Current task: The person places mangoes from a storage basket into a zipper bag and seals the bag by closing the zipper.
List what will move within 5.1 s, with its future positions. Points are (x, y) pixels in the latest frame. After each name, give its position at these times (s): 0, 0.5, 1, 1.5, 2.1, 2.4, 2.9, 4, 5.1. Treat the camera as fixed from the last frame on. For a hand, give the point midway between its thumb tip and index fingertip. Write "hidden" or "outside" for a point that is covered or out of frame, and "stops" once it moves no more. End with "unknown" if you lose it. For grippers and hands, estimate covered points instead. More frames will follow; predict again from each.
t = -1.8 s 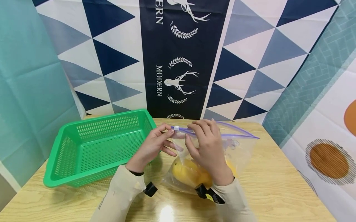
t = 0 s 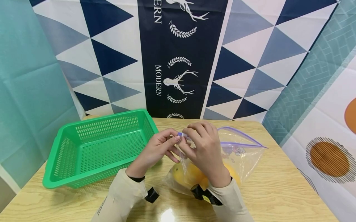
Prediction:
clear zipper bag of mangoes: (211, 160) (212, 161) (212, 161) (211, 161) (207, 161) (205, 161) (204, 160) (201, 159) (200, 158)
left hand: (187, 140) (186, 138) (185, 137) (184, 137) (182, 134) (180, 133) (177, 133) (174, 131) (173, 130)
right hand: (190, 135) (194, 134) (196, 133) (200, 133) (203, 133) (205, 132) (207, 133) (216, 132) (225, 133)

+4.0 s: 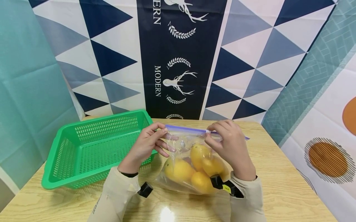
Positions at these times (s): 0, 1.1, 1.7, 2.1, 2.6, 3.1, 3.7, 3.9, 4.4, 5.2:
right hand: (214, 133) (224, 134) (229, 135) (231, 136) (235, 136) (238, 136) (243, 136) (244, 136) (248, 135) (250, 136)

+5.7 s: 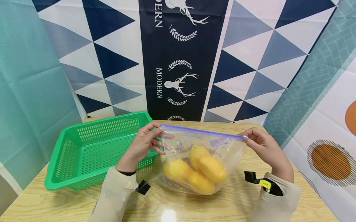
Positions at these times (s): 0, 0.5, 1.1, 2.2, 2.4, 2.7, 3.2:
clear zipper bag of mangoes: (199, 159) (199, 158) (203, 173) (198, 164) stops
right hand: (249, 139) (255, 141) (254, 143) (239, 131) (237, 131) (236, 131) (234, 131)

